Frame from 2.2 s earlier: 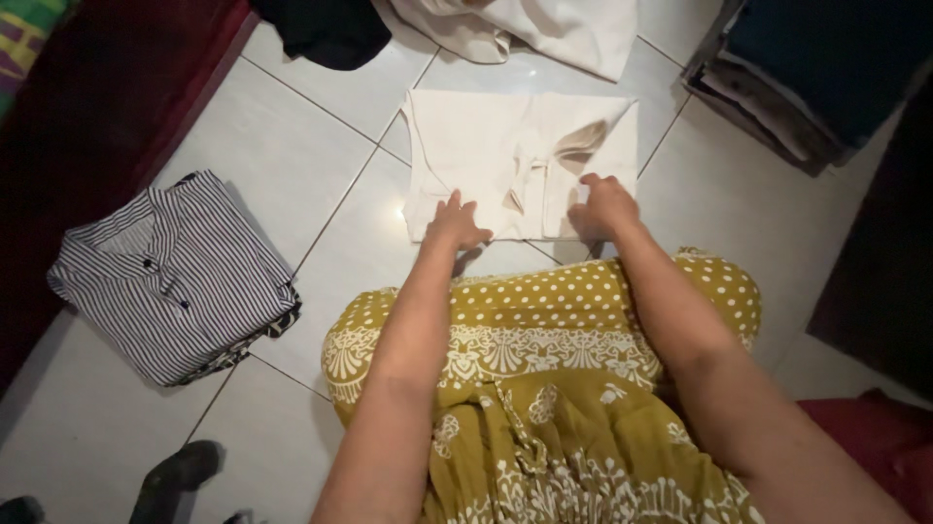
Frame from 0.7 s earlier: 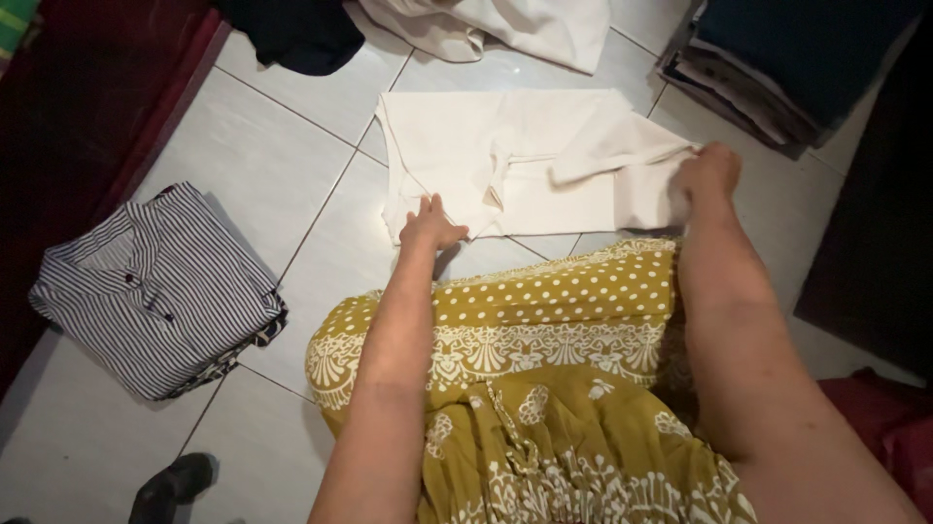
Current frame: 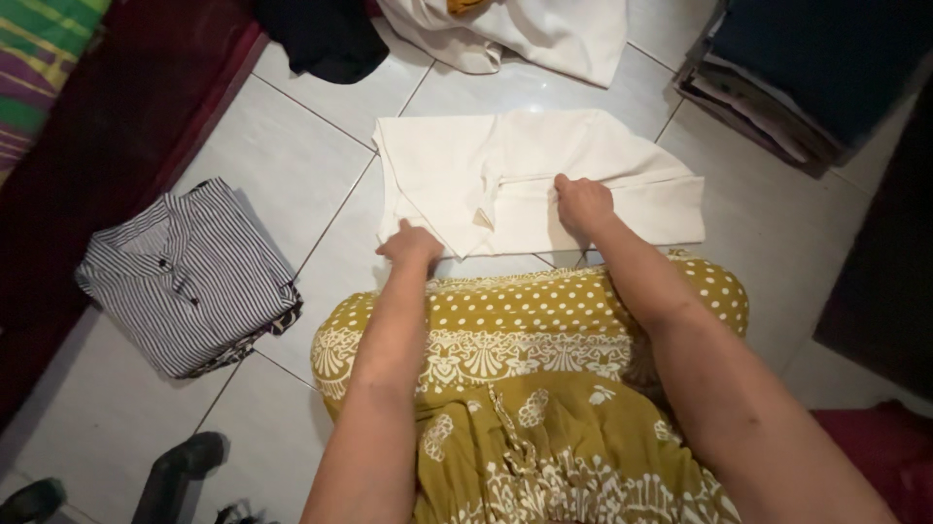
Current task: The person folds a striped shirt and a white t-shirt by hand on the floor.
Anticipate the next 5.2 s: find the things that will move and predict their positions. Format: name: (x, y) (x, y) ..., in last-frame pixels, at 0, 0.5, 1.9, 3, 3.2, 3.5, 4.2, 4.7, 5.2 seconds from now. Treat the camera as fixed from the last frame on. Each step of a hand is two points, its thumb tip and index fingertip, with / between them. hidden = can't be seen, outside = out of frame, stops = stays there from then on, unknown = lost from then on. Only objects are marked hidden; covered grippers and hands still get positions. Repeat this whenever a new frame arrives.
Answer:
white t-shirt with black lettering: (528, 183) (522, 189) (515, 165) (493, 102) (480, 43) (471, 185) (459, 178) (461, 137) (470, 144)
left hand: (434, 253)/(420, 237) (428, 223)/(402, 229) (448, 226)/(417, 210) outside unknown
right hand: (563, 194)/(564, 188) (655, 130)/(682, 97) (566, 227)/(579, 199) outside outside (721, 197)/(717, 187) (622, 246)/(621, 232) (636, 173)/(654, 151) (609, 203)/(631, 180)

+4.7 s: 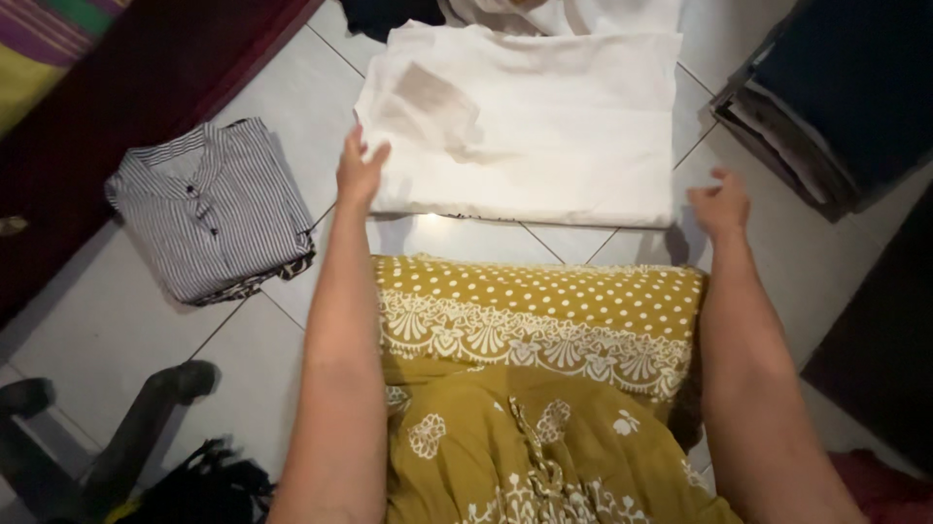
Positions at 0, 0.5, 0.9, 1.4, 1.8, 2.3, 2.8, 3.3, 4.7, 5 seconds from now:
white t-shirt with black lettering: (520, 128) (525, 139) (529, 138) (529, 139) (528, 146) (536, 159) (539, 161) (554, 140) (530, 149) (526, 183)
left hand: (384, 154)/(357, 133) (388, 192)/(365, 183) (381, 196)/(377, 198) (375, 199)/(372, 201) (363, 222)/(368, 228) (367, 194)/(362, 190) (438, 158)/(418, 134) (427, 145)/(438, 146) (401, 70)/(396, 73) (393, 203)/(380, 197)
right hand: (692, 198)/(714, 180) (655, 225)/(681, 206) (667, 228)/(675, 226) (670, 243)/(683, 235) (669, 243)/(684, 242) (697, 212)/(711, 205) (499, 176)/(509, 169) (516, 171)/(507, 165) (693, 106)/(689, 102) (679, 202)/(669, 194)

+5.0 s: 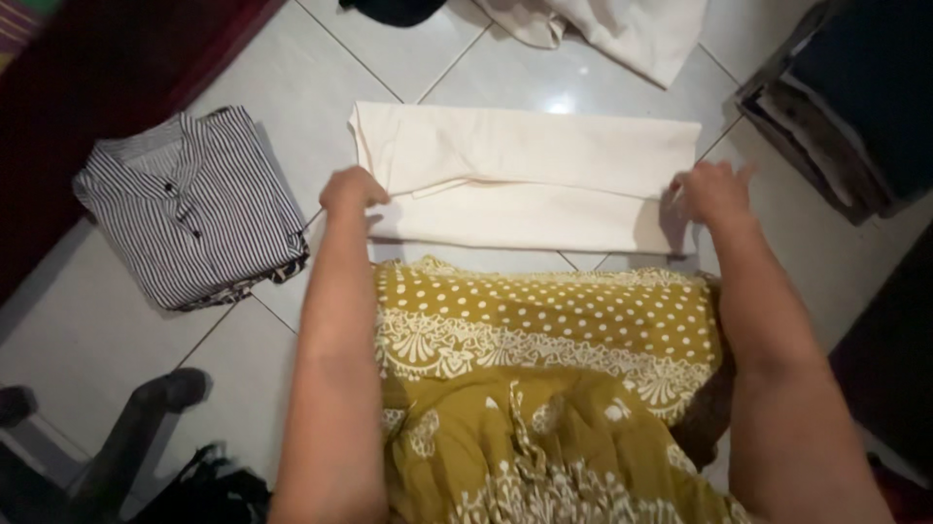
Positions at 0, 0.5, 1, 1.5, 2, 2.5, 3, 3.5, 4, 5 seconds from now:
white t-shirt with black lettering: (525, 178) (525, 190) (523, 184) (525, 186) (495, 183) (487, 182) (518, 188) (475, 186) (492, 163) (510, 167)
left hand: (382, 199)/(367, 192) (395, 184)/(379, 175) (450, 174)/(437, 141) (489, 216)/(480, 166) (458, 203)/(437, 177) (459, 207)/(438, 184) (404, 148)/(379, 137) (420, 151)/(396, 139) (438, 113)/(452, 123) (455, 194)/(447, 190)
right hand: (687, 199)/(677, 189) (685, 213)/(697, 195) (668, 207)/(708, 186) (670, 200)/(692, 191) (581, 184)/(603, 160) (594, 209)/(624, 187) (607, 178)/(618, 154) (494, 200)/(519, 162) (531, 177)/(515, 146) (558, 213)/(575, 199)

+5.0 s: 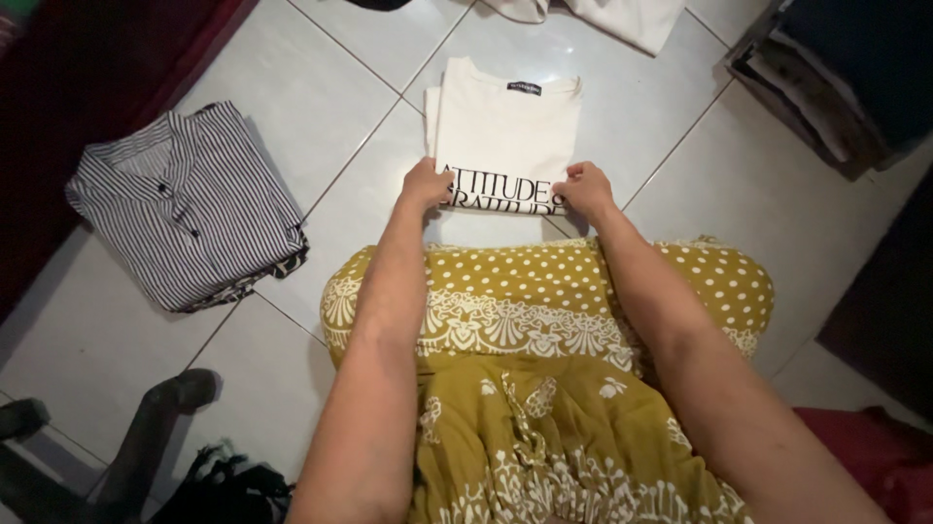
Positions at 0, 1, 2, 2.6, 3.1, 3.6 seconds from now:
white t-shirt with black lettering: (504, 143) (498, 151) (269, 139) (205, 212) (180, 220) (180, 220)
left hand: (450, 174)/(442, 170) (431, 199)/(424, 198) (206, 169)/(209, 145) (173, 284)/(161, 285) (248, 221)/(194, 199) (279, 215)/(194, 188)
right hand: (555, 187)/(572, 172) (564, 194)/(572, 178) (364, 153)/(369, 89) (328, 228)/(318, 186) (333, 245)/(324, 221) (363, 233)/(360, 213)

